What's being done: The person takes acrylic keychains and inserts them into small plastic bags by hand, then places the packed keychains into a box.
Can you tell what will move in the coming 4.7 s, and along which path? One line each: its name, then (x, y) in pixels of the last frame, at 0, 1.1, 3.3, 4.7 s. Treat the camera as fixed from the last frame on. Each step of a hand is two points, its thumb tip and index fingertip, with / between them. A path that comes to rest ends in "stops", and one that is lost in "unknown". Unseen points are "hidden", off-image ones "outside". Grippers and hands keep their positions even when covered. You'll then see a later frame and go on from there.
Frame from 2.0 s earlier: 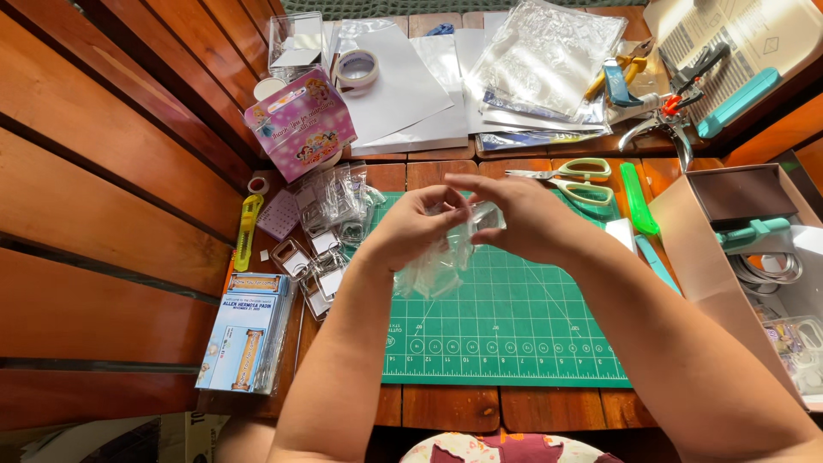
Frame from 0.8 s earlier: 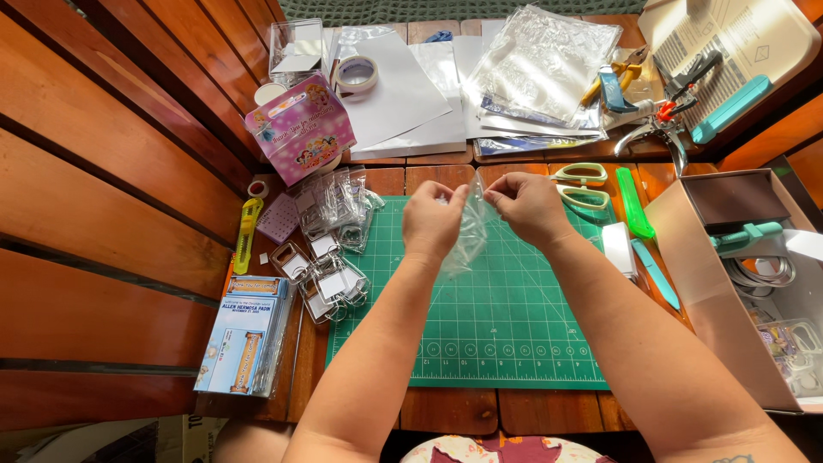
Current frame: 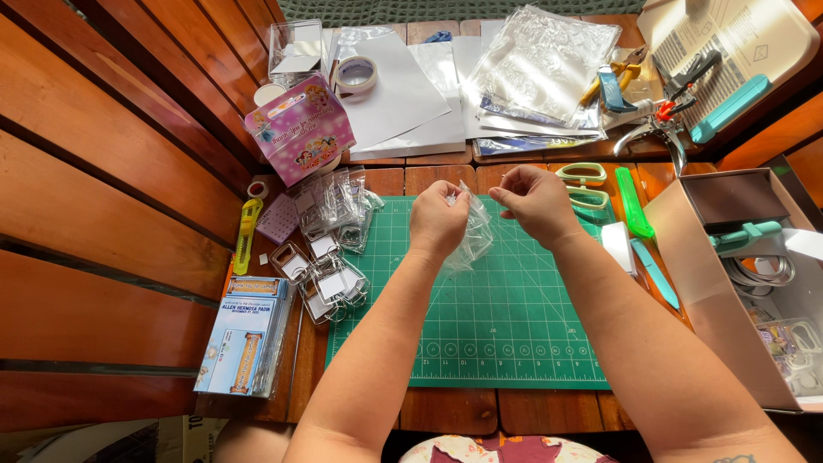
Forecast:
bunch of clear plastic strips: (460, 252) (469, 260) hidden (410, 250)
left hand: (469, 196)/(466, 197) (480, 201)/(479, 202) (331, 225)/(329, 194) (434, 214)/(433, 210)
right hand: (491, 190)/(498, 191) (484, 208)/(478, 198) (748, 237)/(762, 227) (495, 184)/(489, 183)

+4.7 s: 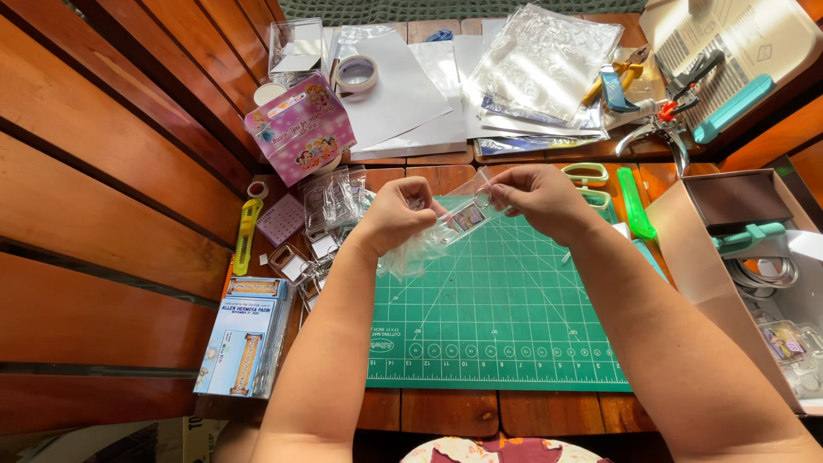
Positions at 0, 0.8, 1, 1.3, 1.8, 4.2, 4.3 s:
bunch of clear plastic strips: (406, 256) (471, 258) (469, 258) (467, 257) (475, 261) (326, 224) (366, 226)
bagged acrylic keychain: (462, 216) (481, 217) (481, 216) (481, 211) (485, 216) hidden hidden
bagged acrylic keychain: hidden hidden hidden hidden hidden (338, 163) (389, 171)
left hand: (431, 220)/(429, 216) (487, 196)/(484, 199) (482, 195)/(481, 195) (480, 195)/(481, 204) (491, 198)/(488, 203) (331, 169)/(332, 164) (381, 178)/(386, 162)
right hand: (493, 189)/(486, 188) (485, 201)/(484, 199) (482, 205)/(485, 202) (485, 200)/(492, 201) (489, 207)/(480, 199) (775, 201)/(757, 193) (642, 169)/(641, 146)

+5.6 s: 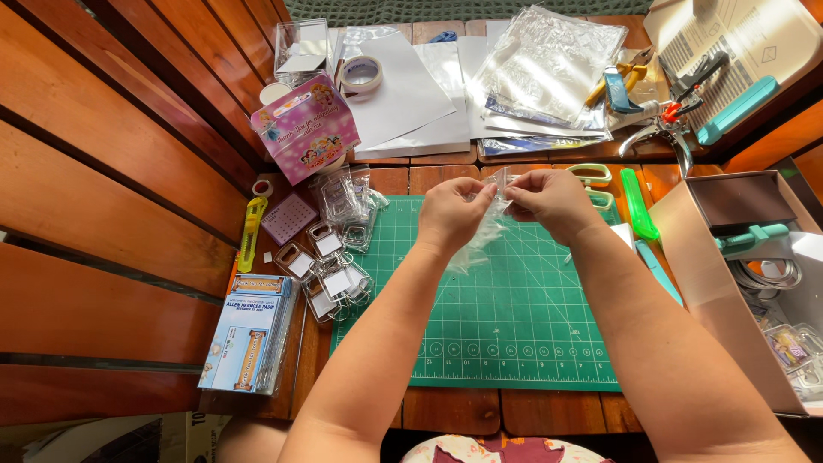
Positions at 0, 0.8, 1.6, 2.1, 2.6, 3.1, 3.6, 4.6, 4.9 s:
bunch of clear plastic strips: (473, 247) (478, 248) (485, 248) (455, 233) (333, 209) (337, 231) (332, 238) (479, 259) (475, 263)
bagged acrylic keychain: (496, 197) (497, 206) (499, 200) (489, 186) (781, 257) (787, 348) hidden hidden hidden
bagged acrylic keychain: hidden hidden hidden hidden hidden hidden (335, 173) (480, 210) (492, 218)
left hand: (495, 187)/(491, 191) (485, 200)/(482, 205) (492, 194)/(489, 192) (427, 178)/(441, 182) (330, 185)/(322, 154) (360, 192)/(312, 203) (349, 196)/(325, 204) (476, 241)/(461, 198) (489, 210)/(481, 213)
right hand: (505, 191)/(507, 188) (514, 196)/(516, 195) (493, 209)/(492, 206) (524, 189)/(519, 181) outside (790, 356)/(788, 347) (800, 286)/(812, 261) (502, 202)/(501, 198) (498, 206)/(501, 202)

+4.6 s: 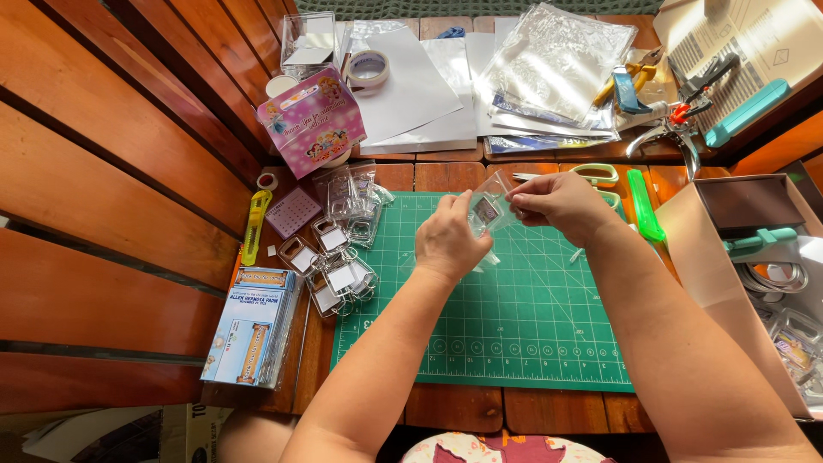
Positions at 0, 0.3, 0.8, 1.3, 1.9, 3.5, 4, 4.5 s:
bunch of clear plastic strips: (485, 257) (481, 261) (481, 257) (487, 261) (471, 252) (320, 229) (340, 232) (341, 230)
left hand: (483, 238)/(468, 195) (497, 208)/(489, 210) (496, 201)/(494, 203) (498, 202)/(493, 206) (473, 197)/(466, 194) (334, 177)/(320, 189) (359, 195)/(317, 194) (354, 196)/(321, 181)
right hand: (510, 200)/(509, 196) (505, 204)/(509, 200) (497, 213)/(498, 209) (515, 196)/(503, 190) (509, 203)/(510, 194) unknown

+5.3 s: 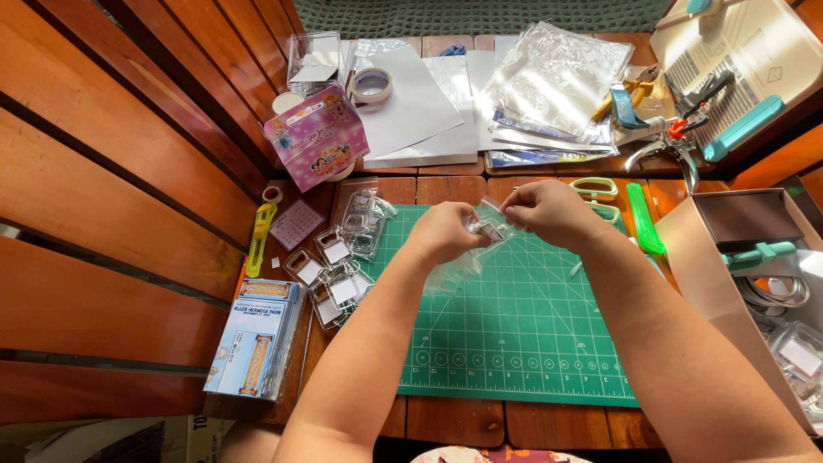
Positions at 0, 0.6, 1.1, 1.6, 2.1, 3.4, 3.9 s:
bunch of clear plastic strips: (451, 269) (464, 262) (465, 260) (476, 265) (457, 256) (357, 240) (360, 241)
bagged acrylic keychain: (490, 226) (481, 213) (483, 213) (489, 211) (489, 202) (787, 333) (787, 333)
left hand: (490, 245)/(479, 229) (497, 201)/(478, 213) (486, 205)/(481, 207) (498, 206)/(491, 211) (469, 195)/(462, 191) (383, 201)/(336, 202) (371, 213)/(346, 212)
right hand: (509, 212)/(504, 212) (492, 205)/(493, 207) (494, 208)/(499, 208) (503, 208)/(491, 202) (512, 203)/(511, 196) outside (798, 344)/(822, 335)

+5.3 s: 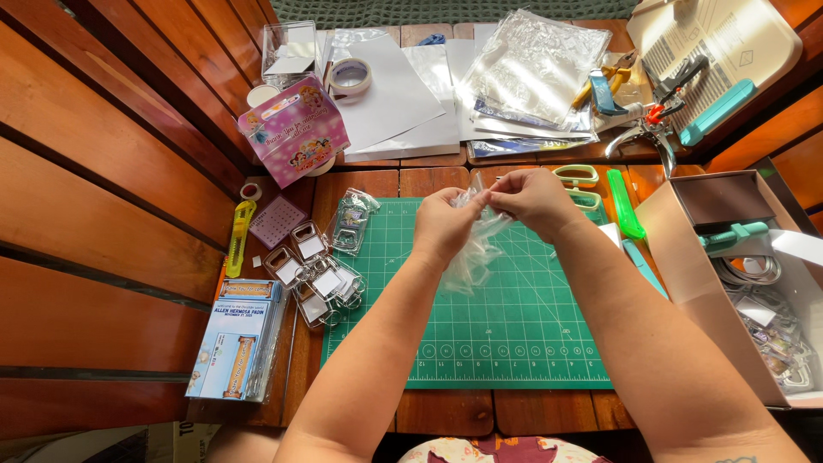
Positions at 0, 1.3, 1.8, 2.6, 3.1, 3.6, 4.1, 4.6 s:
bunch of clear plastic strips: (468, 264) (475, 254) (456, 245) (400, 222) (358, 247) (354, 246) (440, 242) (452, 261)
bagged acrylic keychain: (481, 208) (479, 198) (478, 193) (631, 210) (771, 311) hidden hidden hidden
bagged acrylic keychain: (350, 221) (350, 221) (350, 221) (350, 221) (350, 221) (357, 209) (445, 198) (457, 205)
left hand: (490, 195)/(480, 202) (494, 200)/(485, 195) (460, 179)/(448, 182) (397, 193)/(377, 187) (384, 221)/(345, 218) (362, 220)/(342, 217) (452, 214)/(431, 193) (466, 220)/(450, 192)
right hand: (486, 198)/(488, 194) (477, 202)/(478, 188) (496, 185)/(498, 186) (669, 188)/(686, 196) (781, 318)/(798, 335) (758, 305)/(776, 306) (500, 190)/(499, 181) (474, 198)/(472, 196)

